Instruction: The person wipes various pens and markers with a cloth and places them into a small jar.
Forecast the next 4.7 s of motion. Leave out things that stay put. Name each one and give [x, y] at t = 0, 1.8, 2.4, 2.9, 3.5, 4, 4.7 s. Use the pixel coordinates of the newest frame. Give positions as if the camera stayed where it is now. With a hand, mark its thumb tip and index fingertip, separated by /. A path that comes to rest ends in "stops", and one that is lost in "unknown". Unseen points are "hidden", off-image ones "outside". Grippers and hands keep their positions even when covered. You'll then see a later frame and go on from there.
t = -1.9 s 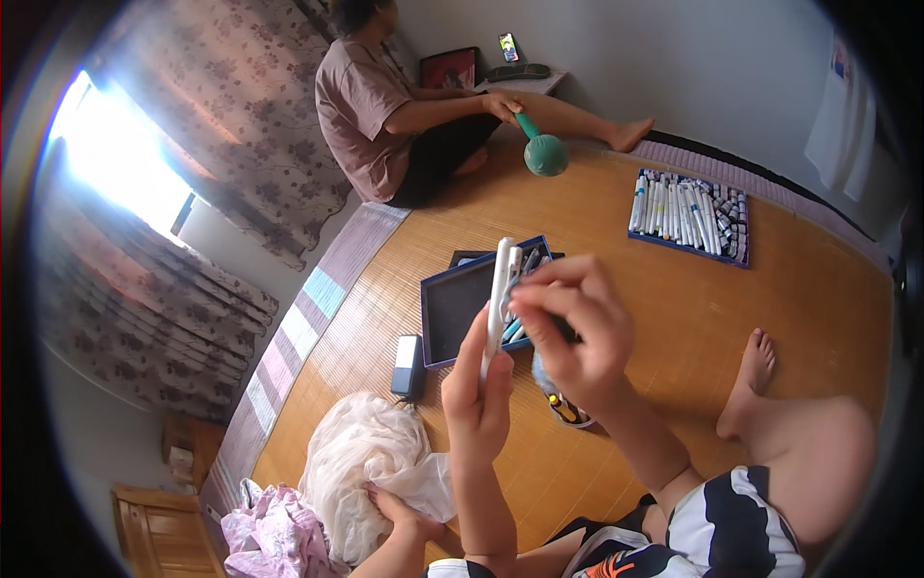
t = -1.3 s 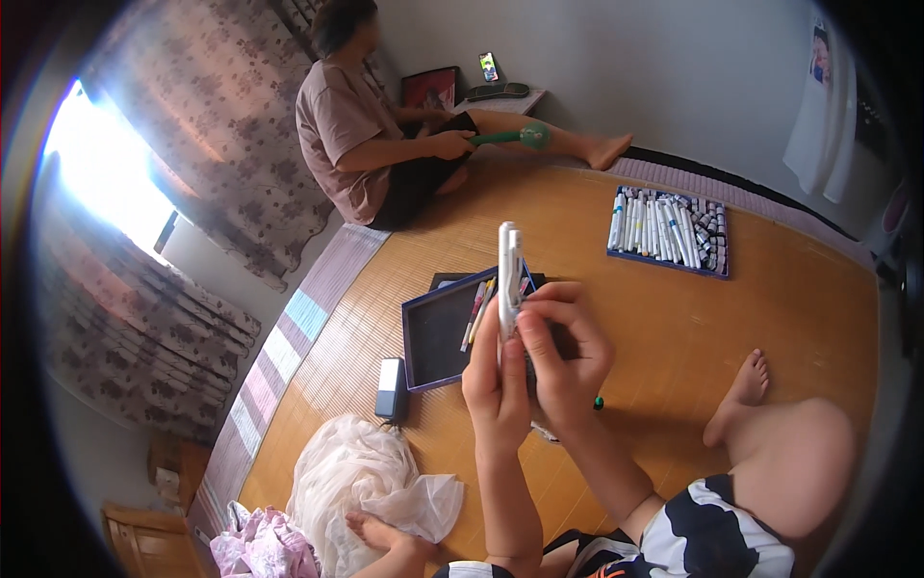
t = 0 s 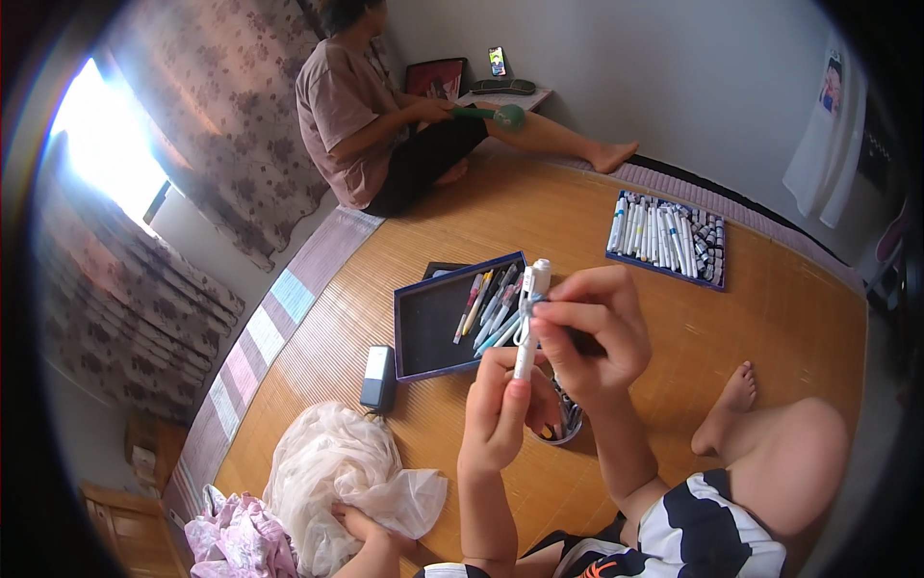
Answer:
white pen with clip: [528, 329] [507, 328] [513, 334] [517, 339] [510, 347] [519, 354] [507, 339]
blue and white fuzzy cloth: [540, 306] [558, 392] [551, 395] [553, 392] [549, 369] [548, 379] [542, 403]
left hand: [516, 374]/[534, 358] [504, 372]/[524, 357] [514, 378]/[522, 352] [519, 378]/[525, 352] [491, 386]/[526, 350] [501, 389]/[529, 348] [491, 365]/[520, 343]
right hand: [537, 315]/[547, 304] [511, 333]/[516, 317] [518, 321]/[528, 308] [532, 303]/[542, 287] [534, 297]/[542, 286] [529, 311]/[536, 302] [509, 326]/[512, 314]

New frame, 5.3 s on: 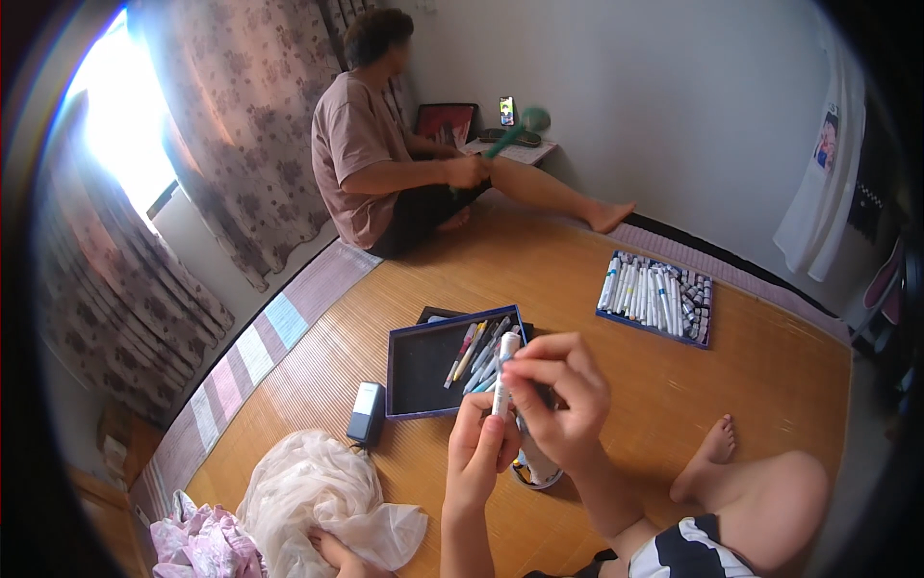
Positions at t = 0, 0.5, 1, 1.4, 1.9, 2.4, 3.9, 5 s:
blue and white fuzzy cloth: [531, 445] [532, 432] [538, 457] [531, 468] [526, 473] [525, 464] [527, 427] [522, 453]
left hand: [489, 412]/[506, 407] [492, 416]/[514, 411] [496, 415]/[520, 410] [488, 415]/[513, 409] [486, 410]/[513, 402] [487, 409]/[509, 402] [478, 397]/[511, 395] [470, 406]/[498, 393]
right hand: [509, 374]/[515, 368] [519, 368]/[524, 358] [523, 372]/[525, 365] [507, 385]/[512, 375] [504, 384]/[509, 374] [510, 380]/[516, 370] [522, 368]/[530, 357] [493, 401]/[499, 391]

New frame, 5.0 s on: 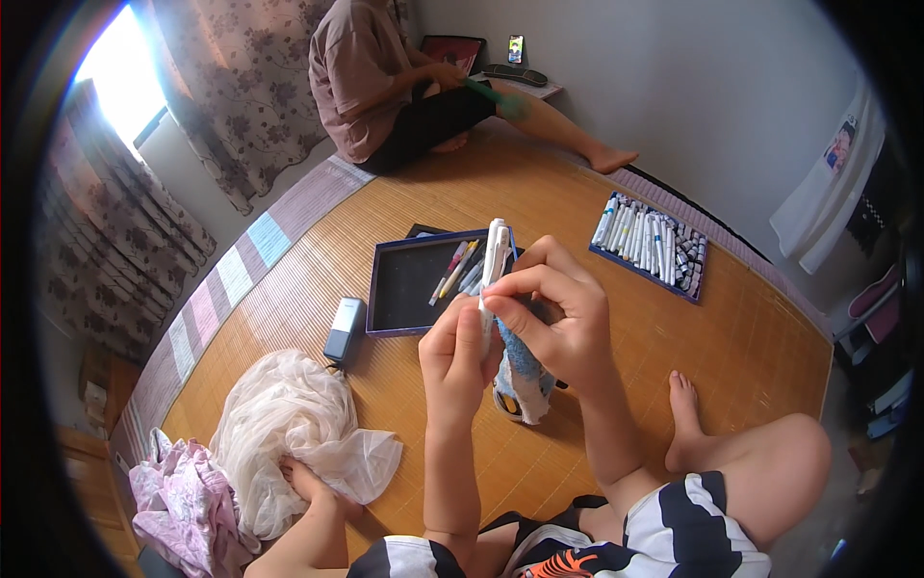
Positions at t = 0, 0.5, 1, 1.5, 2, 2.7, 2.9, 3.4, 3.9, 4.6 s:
white pen with clip: [489, 289] [503, 300] [507, 304] [511, 305] [529, 309] [503, 301] [500, 304] [454, 294] [461, 299] [474, 297]
blue and white fuzzy cloth: [521, 361] [539, 357] [539, 363] [537, 362] [548, 352] [530, 368] [540, 363] [507, 389] [514, 391] [494, 385]
left hand: [465, 306]/[495, 297] [478, 314]/[515, 312] [483, 321]/[520, 325] [486, 321]/[521, 335] [503, 324]/[535, 337] [481, 321]/[519, 334] [470, 308]/[513, 307] [436, 306]/[471, 300] [438, 304]/[472, 299] [448, 305]/[474, 305]
right hand: [493, 299]/[501, 287] [526, 284]/[539, 272] [529, 285]/[544, 275] [530, 286]/[543, 274] [548, 272]/[567, 261] [511, 302]/[523, 288] [528, 296]/[534, 281] [480, 323]/[482, 310] [481, 326]/[490, 316] [481, 325]/[490, 318]

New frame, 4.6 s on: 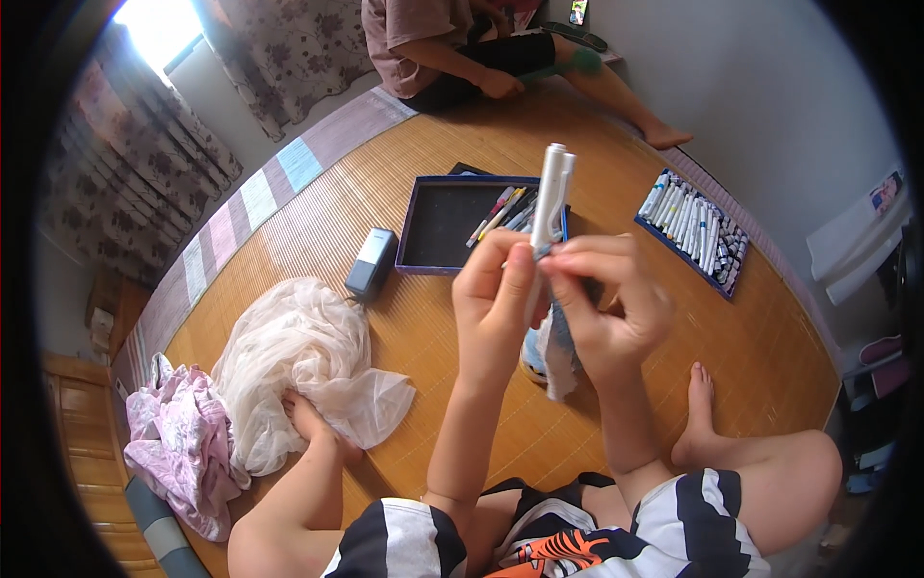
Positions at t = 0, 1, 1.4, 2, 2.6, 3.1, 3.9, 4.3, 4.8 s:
white pen with clip: [543, 238] [543, 245] [528, 252] [512, 258] [527, 265] [544, 274] [541, 273] [534, 270] [546, 274]
blue and white fuzzy cloth: [552, 340] [565, 330] [557, 336] [553, 351] [560, 343] [566, 333] [562, 352] [559, 342] [577, 348]
left hand: [514, 242]/[540, 247] [519, 248]/[549, 250] [505, 256]/[538, 252] [492, 256]/[524, 239] [502, 261]/[512, 243] [520, 259]/[533, 243] [516, 260]/[533, 244] [505, 253]/[529, 236] [514, 251]/[543, 238]

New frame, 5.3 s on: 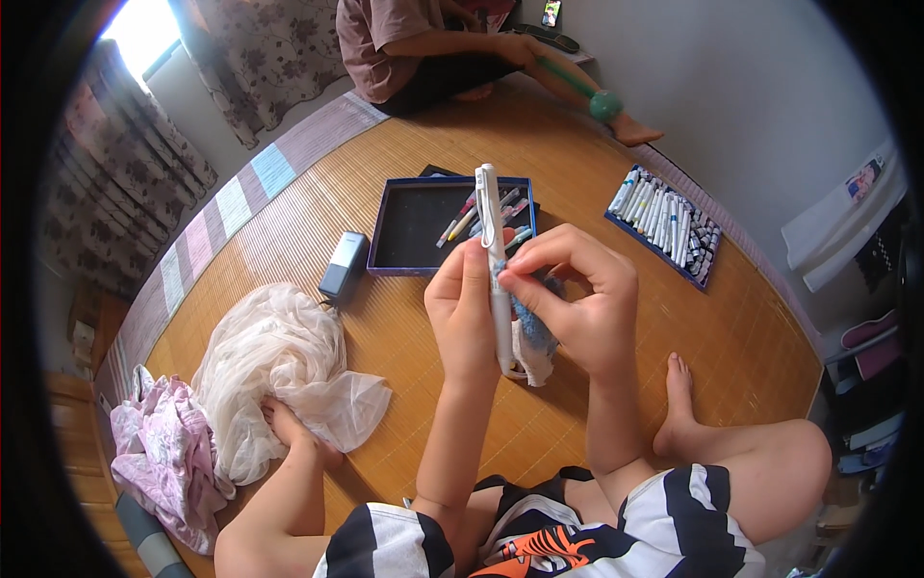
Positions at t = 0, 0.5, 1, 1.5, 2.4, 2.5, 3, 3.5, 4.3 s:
white pen with clip: [497, 269] [479, 268] [458, 275] [444, 264] [494, 295] [489, 296] [503, 299] [525, 302] [494, 283]
blue and white fuzzy cloth: [531, 332] [529, 366] [527, 369] [520, 352] [552, 317] [550, 317] [562, 323] [575, 313] [558, 322]
left hand: [480, 235]/[515, 226] [445, 233]/[494, 221] [418, 237]/[459, 219] [417, 247]/[435, 228] [544, 297]/[533, 286] [540, 295]/[524, 281] [552, 300]/[531, 276] [543, 307]/[537, 252] [462, 264]/[512, 255]
right hand: [525, 268]/[539, 257] [499, 311]/[507, 308] [502, 344]/[507, 340] [537, 319]/[553, 316] [576, 271]/[610, 259] [570, 269]/[593, 259] [575, 288]/[600, 282] [585, 274]/[610, 270] [570, 283]/[592, 281]

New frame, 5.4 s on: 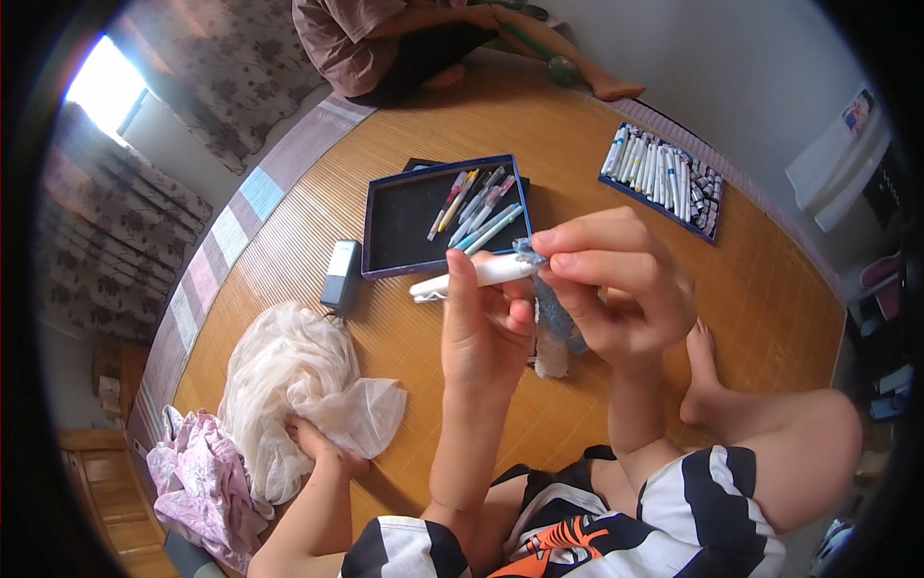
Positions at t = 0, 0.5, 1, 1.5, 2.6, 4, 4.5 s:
white pen with clip: [476, 275] [451, 276] [514, 363] [537, 337] [517, 304] hidden hidden
blue and white fuzzy cloth: [554, 318] [545, 289] [610, 304] [598, 307] [472, 355] [544, 278] [535, 263]
clear pen with red insert: [491, 201] [491, 201] [491, 201] [491, 201] [491, 201] [485, 176] [507, 228]
left hand: [432, 250]/[494, 270] [450, 257]/[471, 243] [532, 359]/[517, 346] [545, 347]/[530, 333] [445, 288]/[448, 294] [487, 193]/[479, 188] [511, 253]/[485, 234]
right hand: [544, 275]/[567, 261] [537, 229]/[545, 207] [634, 281]/[620, 227] [657, 288]/[644, 218] [492, 404]/[493, 394] [582, 210]/[566, 214] [540, 199]/[551, 188]

